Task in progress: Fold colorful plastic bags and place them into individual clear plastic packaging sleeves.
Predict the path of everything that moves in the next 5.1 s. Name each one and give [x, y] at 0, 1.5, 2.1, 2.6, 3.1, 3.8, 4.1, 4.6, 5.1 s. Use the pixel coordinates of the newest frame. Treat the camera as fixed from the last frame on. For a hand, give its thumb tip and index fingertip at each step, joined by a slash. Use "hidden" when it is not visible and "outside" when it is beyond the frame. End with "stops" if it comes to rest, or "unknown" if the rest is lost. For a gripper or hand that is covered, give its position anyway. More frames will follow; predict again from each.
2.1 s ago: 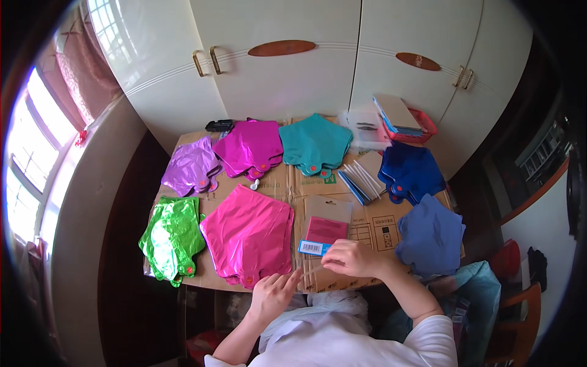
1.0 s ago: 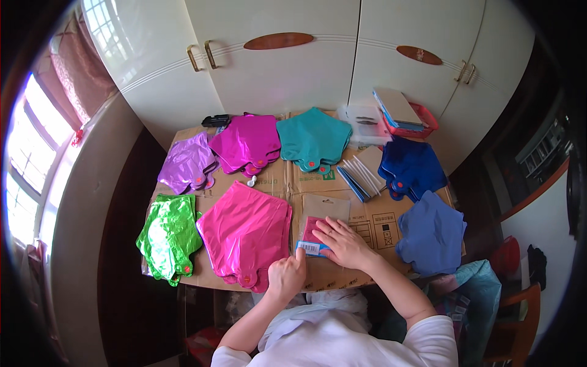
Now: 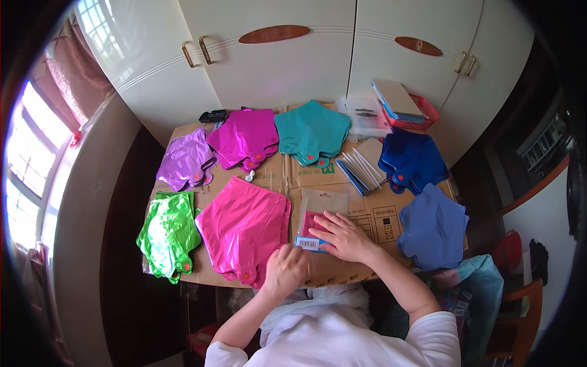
clear packet of folded pink balloons: [321, 219] [322, 241] [322, 244] [327, 243] [329, 241] [348, 247] [469, 279] [453, 325] hidden
left hand: [303, 262]/[305, 257] [277, 277]/[275, 276] [299, 289]/[305, 284] [306, 274]/[300, 272] [311, 268]/[297, 267] [300, 262]/[309, 261] [308, 251]/[320, 251] [299, 306]/[304, 304] [226, 295]/[226, 293]
right hand: [323, 246]/[311, 229] [333, 264]/[318, 254] [338, 284]/[339, 274] [337, 270]/[339, 266] [336, 261]/[352, 236] [356, 270]/[351, 267] [442, 292]/[442, 285] [364, 272]/[364, 264] [229, 272]/[225, 259]

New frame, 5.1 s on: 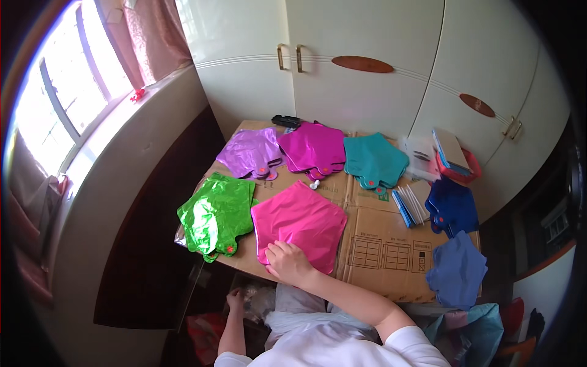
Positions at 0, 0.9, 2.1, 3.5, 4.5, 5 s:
pink foil star balloon: [300, 225] [300, 223] [371, 237] [378, 253] stops
light blue foil star balloon: [457, 271] [457, 271] [457, 271] [495, 249] [526, 219] [466, 210]
left hand: [243, 290]/[243, 288] [277, 258]/[273, 246] [349, 267]/[360, 242] [407, 218]/[406, 218] [429, 289]/[445, 272] [430, 287]/[445, 267]
right hand: [269, 265]/[270, 252] [289, 230]/[289, 232] [381, 257]/[392, 249] [502, 244]/[500, 248] [549, 205]/[548, 207] [441, 203]/[439, 202]

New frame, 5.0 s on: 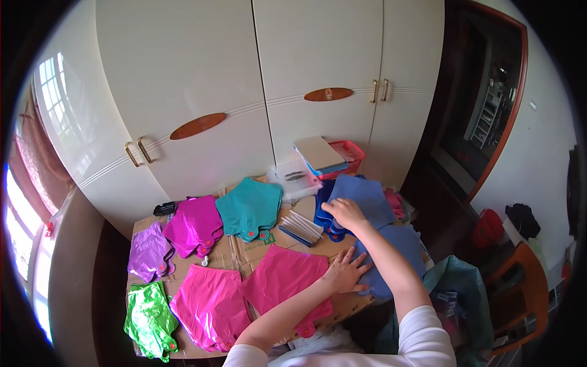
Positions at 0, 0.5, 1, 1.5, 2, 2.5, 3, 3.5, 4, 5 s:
light blue foil star balloon: [361, 201] [352, 200] [354, 199] [365, 193] [389, 122] [257, 204] [262, 204] [265, 170] [197, 196] [210, 215]
dark blue foil star balloon: [325, 204] [325, 204] [325, 198] [347, 196] [372, 98] [231, 194] [229, 202] [201, 204] [172, 206] [182, 223]
teal foil star balloon: [249, 207] [249, 207] [249, 207] [249, 207] [249, 207] [249, 207] [226, 209] [255, 145] hidden hidden
left hand: [366, 287]/[371, 262] [329, 251]/[326, 236] [324, 223]/[325, 207] [337, 230]/[335, 214] [333, 231]/[325, 210] [228, 251]/[220, 240] [238, 241]/[230, 228] [250, 243]/[242, 233] [225, 260]/[219, 252] [199, 254]/[192, 245]
right hand: [332, 210]/[330, 209] [326, 216]/[329, 216] [328, 210]/[332, 209] [368, 185]/[364, 185] [356, 127]/[358, 120] [238, 231]/[240, 231] [239, 225]/[243, 222] [263, 138]/[268, 139] [198, 230]/[198, 229] [199, 238]/[202, 234]

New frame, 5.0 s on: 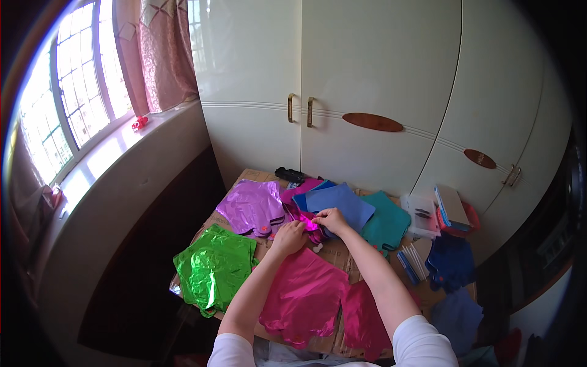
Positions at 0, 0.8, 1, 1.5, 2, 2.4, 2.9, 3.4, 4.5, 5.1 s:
pink foil star balloon: [366, 318] [366, 318] [366, 318] [366, 318] [366, 318] [366, 318] [366, 318] [366, 318] hidden [342, 302]
light blue foil star balloon: [341, 207] [321, 132] [275, 167] [277, 204] [283, 203] [292, 194] [228, 255] [235, 267] [402, 307] [380, 313]
dark blue foil star balloon: [306, 198] [293, 107] [243, 158] [239, 202] [244, 197] [224, 215] [190, 247] [203, 246] [354, 296] hidden
teal foil star balloon: hidden [287, 108] [265, 143] [233, 205] [240, 197] hidden hidden hidden [345, 300] hidden
magenta foil star balloon: [304, 211] [280, 106] [260, 142] [229, 205] [243, 188] [291, 182] [177, 243] [189, 248] [345, 288] hidden
lilac foil star balloon: [251, 206] [251, 206] [251, 206] [251, 206] [242, 213] [276, 140] [179, 234] [182, 268] [336, 290] hidden
green foil star balloon: [215, 267] [215, 267] [215, 267] [215, 267] [215, 267] [215, 267] [215, 267] [198, 293] hidden [379, 273]
left hand: [306, 236]/[303, 223] [311, 240]/[303, 229] [293, 259]/[290, 246] [242, 245]/[237, 235] [249, 235]/[247, 226] [253, 236]/[253, 227] [200, 271]/[199, 265] [183, 284]/[179, 282] [334, 306]/[337, 295] [328, 301]/[330, 294]
right hand: [312, 220]/[316, 218] [301, 157]/[296, 154] [255, 201]/[257, 203] [249, 226]/[250, 224] [254, 211]/[257, 210] [294, 146]/[299, 148] [210, 286]/[212, 285] [207, 295]/[208, 291] [363, 345]/[361, 339] [389, 334]/[409, 319]

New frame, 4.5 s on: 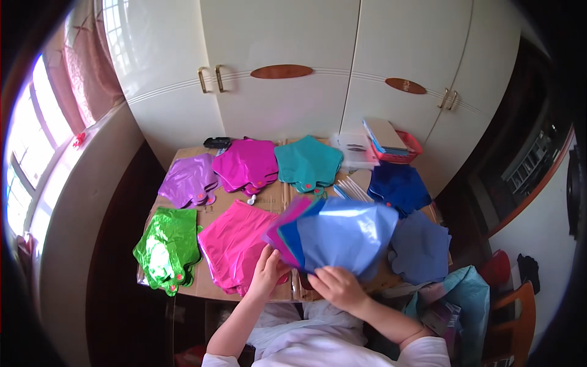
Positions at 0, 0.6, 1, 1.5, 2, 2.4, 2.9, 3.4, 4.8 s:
light blue foil star balloon: [347, 237] [331, 250] [324, 249] [321, 252] [319, 266] [319, 265] [318, 266] [319, 267] [310, 268]
left hand: [277, 251]/[279, 240] [276, 250]/[277, 243] [287, 249]/[282, 236] [298, 319]/[300, 317] [325, 306]/[337, 305] [327, 310]/[341, 308] [327, 317]/[344, 311] [333, 311]/[343, 311] [318, 313]/[322, 315]
right hand: [318, 284]/[313, 277] [349, 270]/[365, 250] [352, 255]/[361, 236] [345, 235]/[353, 219] [345, 254]/[352, 237] [345, 253]/[350, 238] [347, 252]/[352, 236] [354, 251]/[351, 237] [299, 218]/[292, 208]

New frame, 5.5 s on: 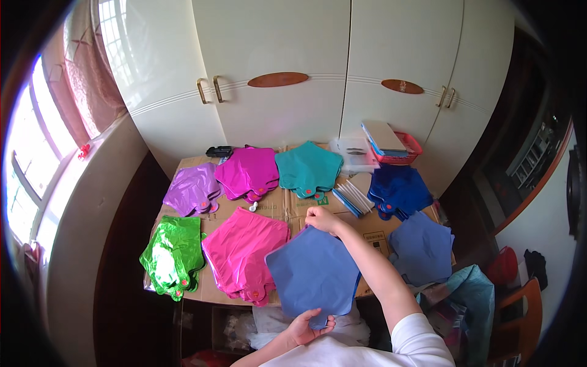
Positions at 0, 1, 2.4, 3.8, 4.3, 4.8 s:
light blue foil star balloon: [312, 272] [323, 273] [329, 278] [333, 264] stops
left hand: [318, 308]/[330, 315] [330, 305]/[341, 312] [328, 314]/[332, 317] [334, 307]/[345, 308] [328, 303]/[340, 304] [304, 263]/[291, 261]
right hand: [306, 221]/[309, 223] [315, 222]/[323, 223] [325, 228]/[334, 228] [324, 246]/[324, 231] [321, 265]/[319, 245] [319, 266]/[317, 242]

